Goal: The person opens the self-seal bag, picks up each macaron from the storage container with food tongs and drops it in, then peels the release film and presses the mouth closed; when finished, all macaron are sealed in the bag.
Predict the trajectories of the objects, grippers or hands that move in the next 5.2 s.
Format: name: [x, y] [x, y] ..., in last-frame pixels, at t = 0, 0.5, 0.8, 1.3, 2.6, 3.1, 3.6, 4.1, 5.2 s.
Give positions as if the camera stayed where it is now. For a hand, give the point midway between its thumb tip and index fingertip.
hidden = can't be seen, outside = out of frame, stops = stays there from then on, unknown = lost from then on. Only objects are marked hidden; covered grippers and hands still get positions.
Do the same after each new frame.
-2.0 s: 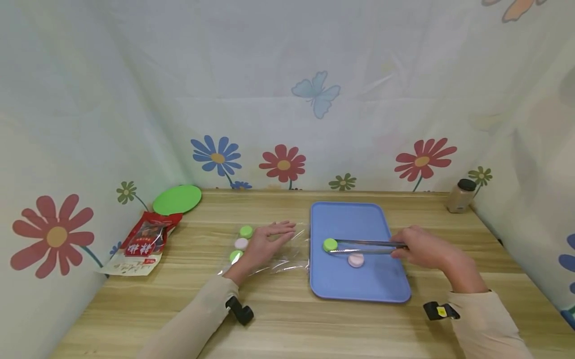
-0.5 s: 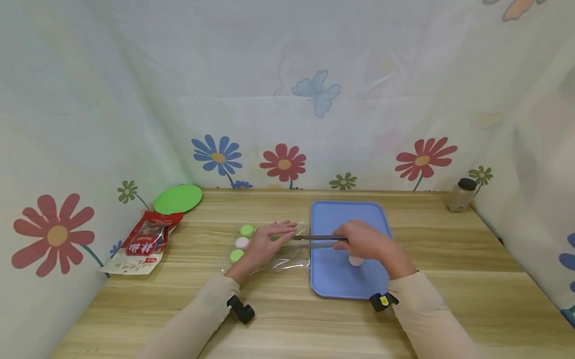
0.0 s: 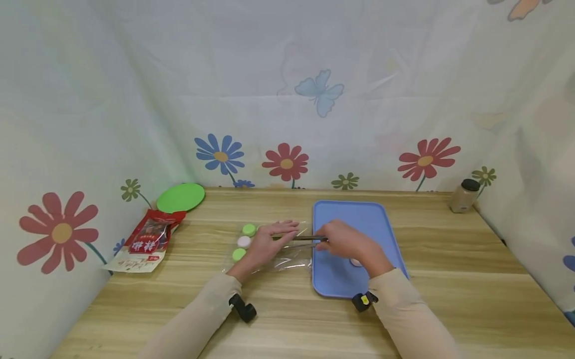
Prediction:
metal food tongs: [302, 240] [300, 240] [300, 241] [320, 244] [396, 258] [396, 258] [378, 249] [328, 244] [297, 250]
pink macaron: [356, 262] [356, 262] [356, 262] [356, 262] [356, 262] [359, 258] [338, 247] [291, 243] hidden
right hand: [310, 245] [306, 247] [307, 247] [332, 251] [409, 258] [411, 259] [391, 252] [342, 247] [310, 254]

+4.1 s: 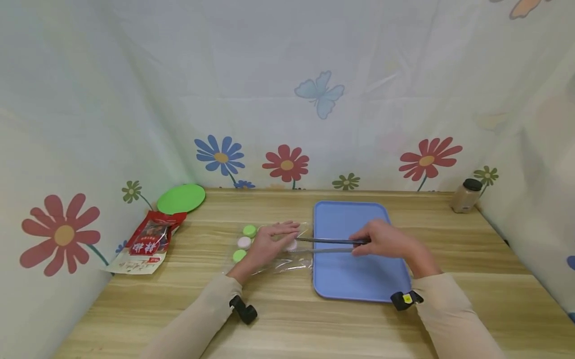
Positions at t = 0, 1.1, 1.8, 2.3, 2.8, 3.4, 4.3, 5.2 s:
metal food tongs: [329, 245] [297, 251] [292, 254] [294, 254] [292, 254] [292, 254] [293, 253] [344, 259]
right hand: [343, 248] [311, 255] [305, 260] [310, 260] [303, 258] [302, 258] [302, 257] [361, 263]

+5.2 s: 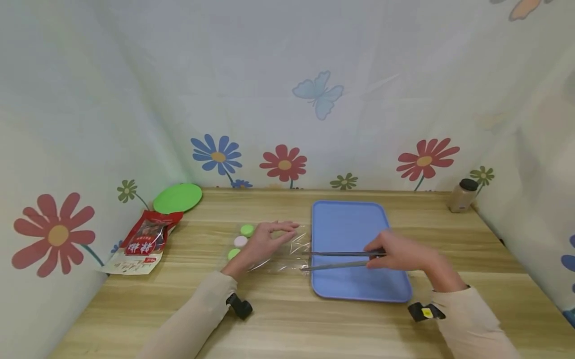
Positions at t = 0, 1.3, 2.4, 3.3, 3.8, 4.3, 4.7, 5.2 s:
metal food tongs: [341, 259] [422, 243] stops
right hand: [359, 263] [415, 253] [406, 237] [298, 250] [282, 262] [281, 268] [280, 264] [281, 270]

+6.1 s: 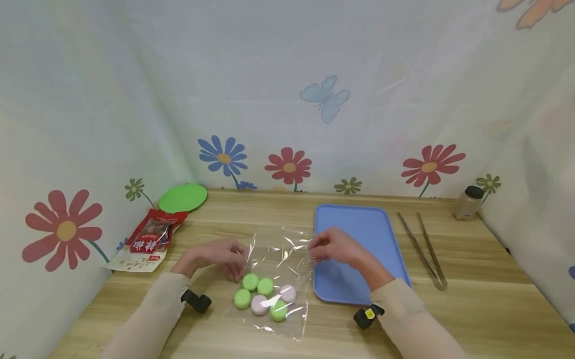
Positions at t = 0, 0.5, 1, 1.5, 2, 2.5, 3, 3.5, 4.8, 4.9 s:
thin clear release film strip: hidden hidden hidden hidden hidden hidden hidden [272, 236] [379, 178] [376, 193]
left hand: [241, 264] [251, 250] [251, 245] stops
right hand: [303, 250] [300, 243] [307, 232] [251, 228] [245, 238] [245, 239] [244, 236] [247, 232] [397, 185] [385, 193]

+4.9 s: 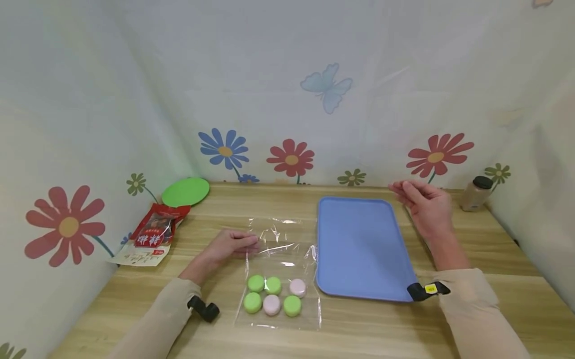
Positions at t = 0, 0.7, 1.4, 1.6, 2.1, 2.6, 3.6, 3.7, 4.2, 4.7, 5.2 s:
pink macaron: [297, 287] [297, 287] [297, 287] [297, 287] [297, 287] [297, 287] [297, 287] [297, 283] [295, 280] stops
thin clear release film strip: [381, 185] [364, 216] [365, 218] [365, 218] [369, 215] [376, 224] stops
left hand: [254, 238] [253, 238] [253, 238] [253, 238] [254, 239] [254, 239] [253, 234] [251, 234] [250, 225] [247, 220] [245, 224]
right hand: [390, 184] [360, 234] [370, 225] [372, 220] [372, 220] [376, 213] [307, 234] [307, 234] [306, 224] stops

